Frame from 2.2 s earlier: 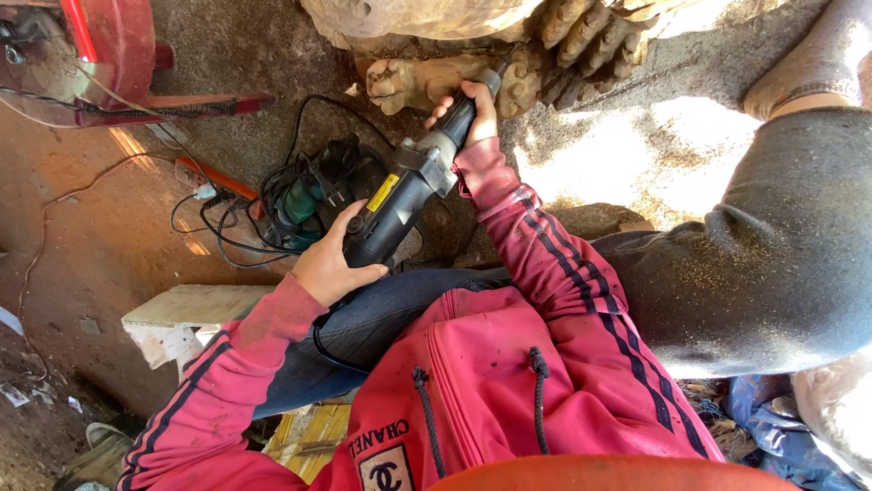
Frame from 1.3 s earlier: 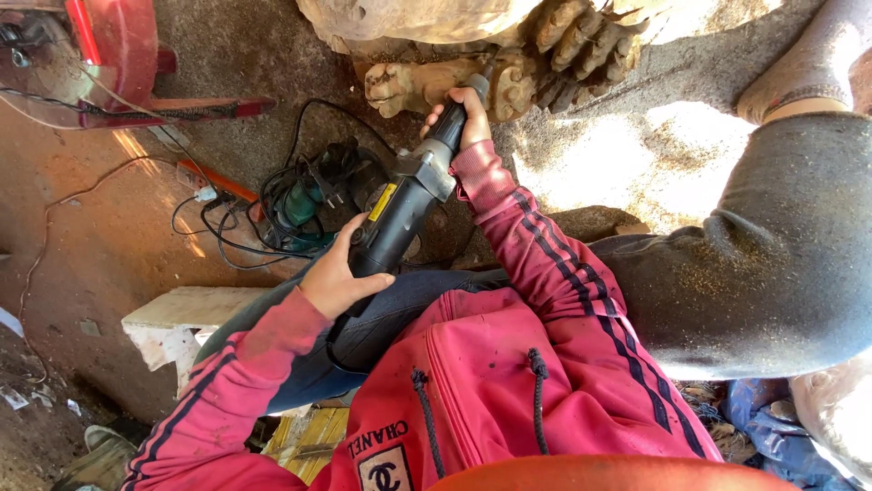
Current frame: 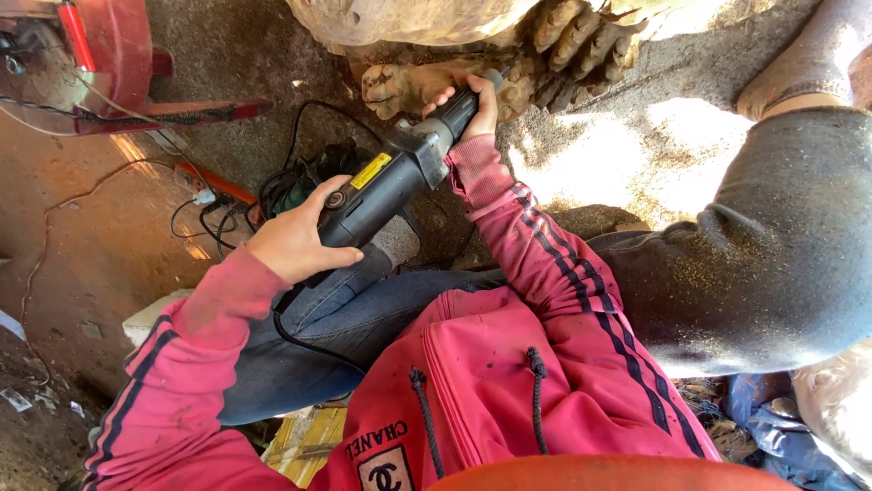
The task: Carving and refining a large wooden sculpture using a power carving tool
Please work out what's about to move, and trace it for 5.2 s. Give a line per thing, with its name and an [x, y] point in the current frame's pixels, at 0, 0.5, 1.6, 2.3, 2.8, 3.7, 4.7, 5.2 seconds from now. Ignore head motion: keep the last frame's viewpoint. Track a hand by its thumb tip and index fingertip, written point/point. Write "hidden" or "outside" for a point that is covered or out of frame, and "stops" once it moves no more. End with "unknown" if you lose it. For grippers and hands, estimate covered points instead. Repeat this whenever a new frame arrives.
black electric die grinder with yellow label: [399, 170] [394, 187] [387, 153] [369, 144] [354, 158] [338, 149] [301, 171] [301, 170]
left hand: [352, 260]/[344, 176] [364, 284]/[342, 207] [312, 246]/[321, 151] [283, 230]/[293, 133] [290, 259]/[281, 162] [262, 247]/[265, 143] [237, 278]/[229, 179] [234, 272]/[229, 169]
right hand: [472, 75]/[462, 74] [447, 89]/[435, 98] [472, 74]/[455, 81] [461, 64]/[444, 72] [433, 71]/[420, 78] [427, 72]/[415, 77] [391, 80]/[354, 90] [394, 86]/[356, 90]

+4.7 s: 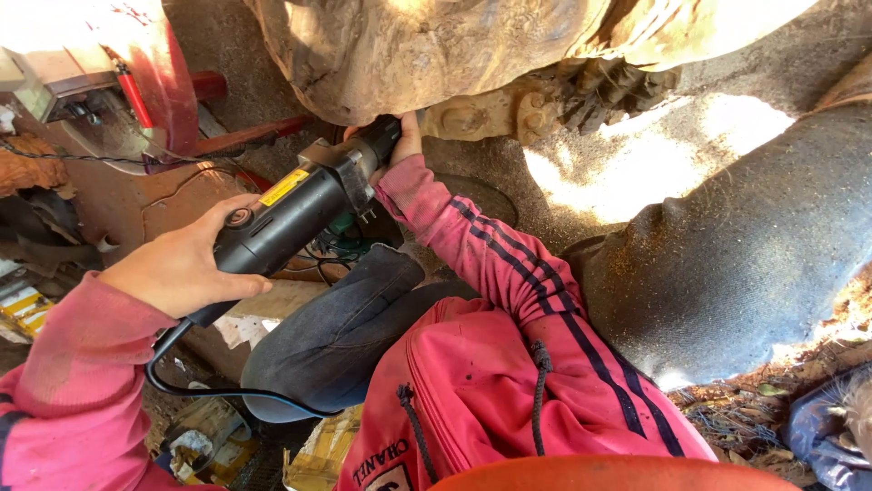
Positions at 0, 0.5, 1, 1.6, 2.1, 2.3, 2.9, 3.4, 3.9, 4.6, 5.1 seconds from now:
black electric die grinder with yellow label: [319, 191] [320, 190] [322, 196] [354, 224] [407, 222] [412, 222] [416, 225] [444, 220] [458, 223] stops
left hand: [258, 290]/[254, 203] [255, 285]/[253, 194] [261, 303]/[252, 207] [339, 326]/[306, 245] [389, 318]/[364, 242] [395, 318]/[370, 243] [403, 316]/[381, 247] [442, 306]/[410, 243] [456, 311]/[426, 247] stops
right hand: [403, 100]/[371, 111] [407, 105]/[374, 111] [404, 108]/[370, 113] [406, 110]/[394, 119] [450, 120]/[448, 124] [459, 121]/[453, 125] [447, 127]/[447, 131] [468, 118]/[468, 119] [484, 115]/[484, 119] [477, 118]/[481, 123] [468, 117]/[473, 121]

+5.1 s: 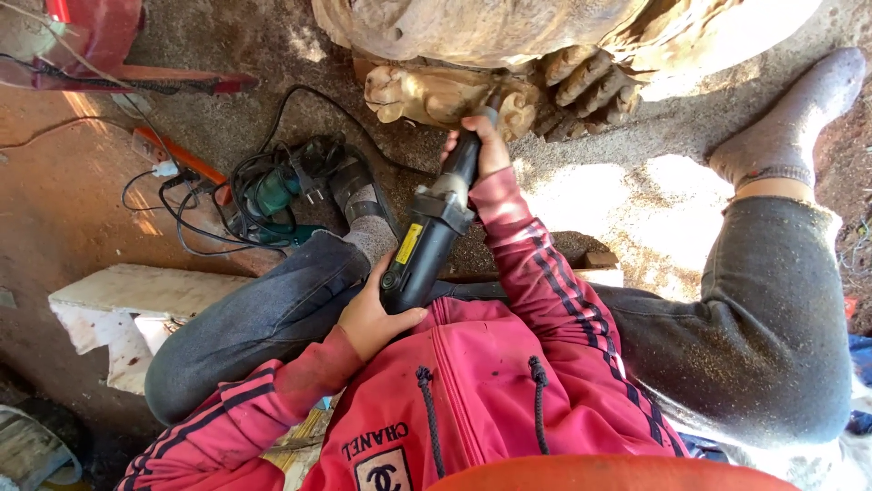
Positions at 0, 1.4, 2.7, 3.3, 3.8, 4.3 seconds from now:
black electric die grinder with yellow label: [435, 222] [431, 225] [416, 242] [437, 240] [432, 261] [455, 235]
left hand: [434, 309]/[395, 244] [432, 309]/[394, 244] [418, 336]/[381, 259] [445, 333]/[405, 269] [460, 340]/[412, 292] [483, 306]/[439, 267]
right hand: [466, 120]/[467, 124] [459, 122]/[467, 125] [456, 125]/[448, 131] [456, 117]/[448, 121] [423, 152]/[422, 151] [424, 131]/[432, 128]

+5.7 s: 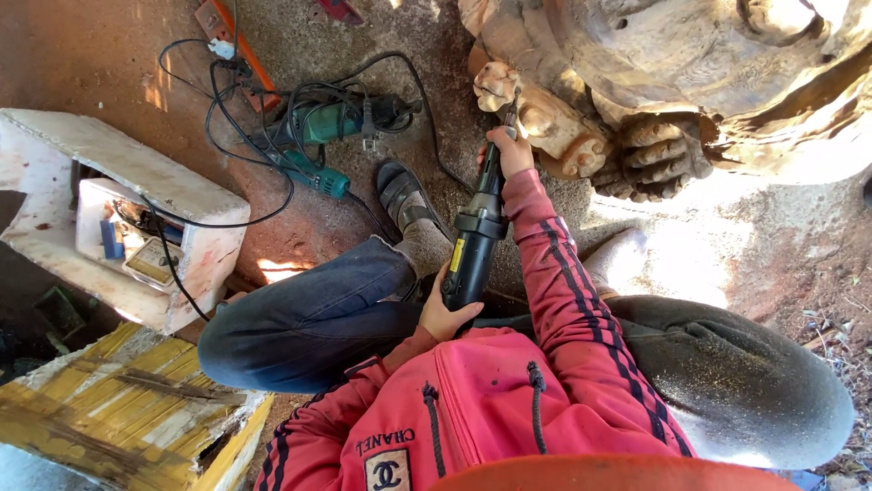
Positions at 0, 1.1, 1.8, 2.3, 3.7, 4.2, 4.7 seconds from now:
black electric die grinder with yellow label: [478, 235] [464, 245] [455, 249] [452, 249] [422, 254] [423, 263] [447, 254]
left hand: [489, 301]/[453, 257] [471, 313]/[439, 266] [460, 319]/[429, 272] [459, 318]/[426, 270] [444, 345]/[397, 292] [446, 349]/[402, 296] [454, 341]/[415, 284]
right hand: [488, 132]/[490, 133] [484, 148]/[489, 145] [472, 155]/[479, 151] [468, 153]/[475, 150] [420, 145]/[422, 132] [427, 149]/[427, 132] [467, 141]/[468, 131]

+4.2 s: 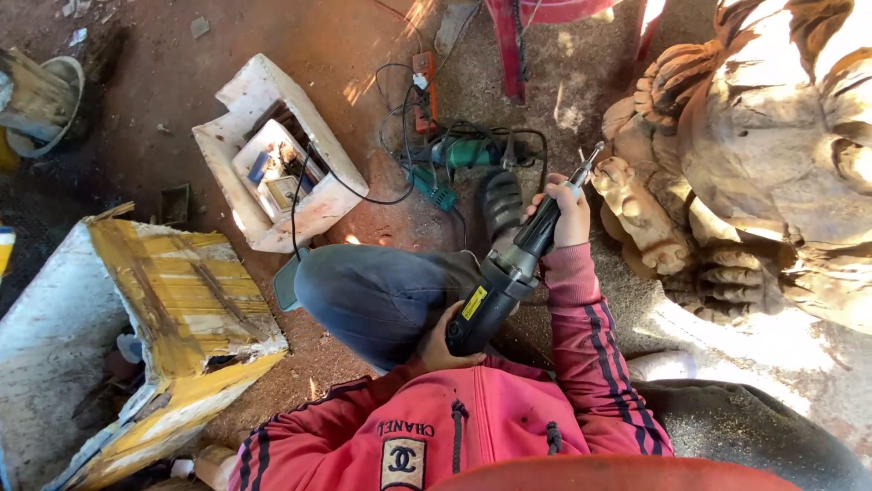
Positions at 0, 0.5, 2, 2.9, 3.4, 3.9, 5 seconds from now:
black electric die grinder with yellow label: [504, 277] [527, 279] [557, 315] [573, 312] [734, 402] [636, 386] [637, 376]
left hand: [488, 362]/[469, 302] [496, 361]/[483, 301] [503, 370]/[504, 319] [500, 355]/[508, 305] [675, 465]/[694, 460] [639, 452]/[613, 436] [653, 436]/[605, 415]
right hand: [553, 186]/[556, 177] [588, 192]/[589, 188] [643, 270]/[644, 270] [666, 268]/[678, 261] [833, 297]/[845, 283] [670, 301]/[671, 295] [671, 298]/[668, 300]

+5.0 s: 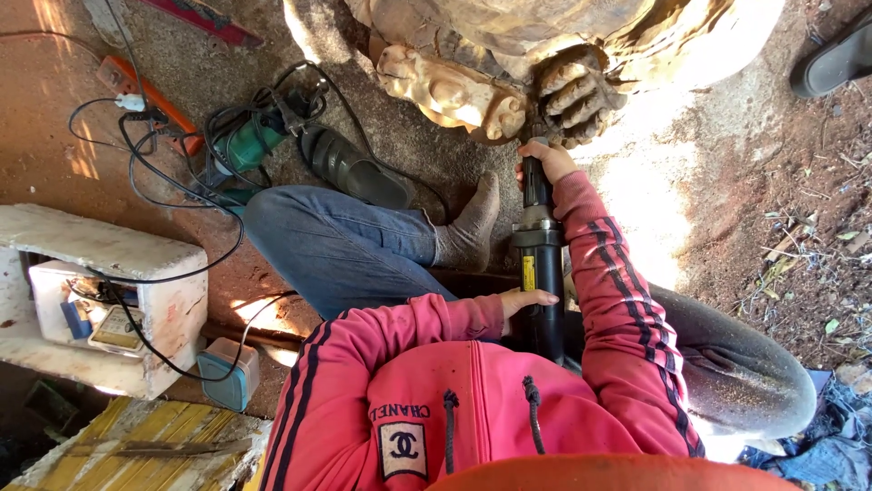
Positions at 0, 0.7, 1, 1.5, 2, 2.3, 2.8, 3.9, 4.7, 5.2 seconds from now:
black electric die grinder with yellow label: [538, 244] [538, 243] [538, 245] [534, 244] [538, 240] [541, 241] [560, 238] [572, 239] [617, 212] [418, 238]
left hand: [572, 301]/[537, 291] [562, 298]/[540, 287] [565, 301]/[541, 292] [560, 298]/[533, 289] [571, 295]/[539, 286] [577, 293]/[540, 285] [598, 294]/[580, 292] [629, 293]/[613, 300] [579, 307]/[587, 274] [406, 323]/[392, 252]
right hand: [523, 151]/[523, 151] [520, 152]/[523, 151] [521, 153]/[523, 147] [514, 155]/[520, 148] [517, 151]/[524, 143] [518, 151]/[520, 150] [517, 152]/[520, 157] [520, 162]/[524, 170] [692, 66]/[687, 15] [457, 142]/[461, 145]

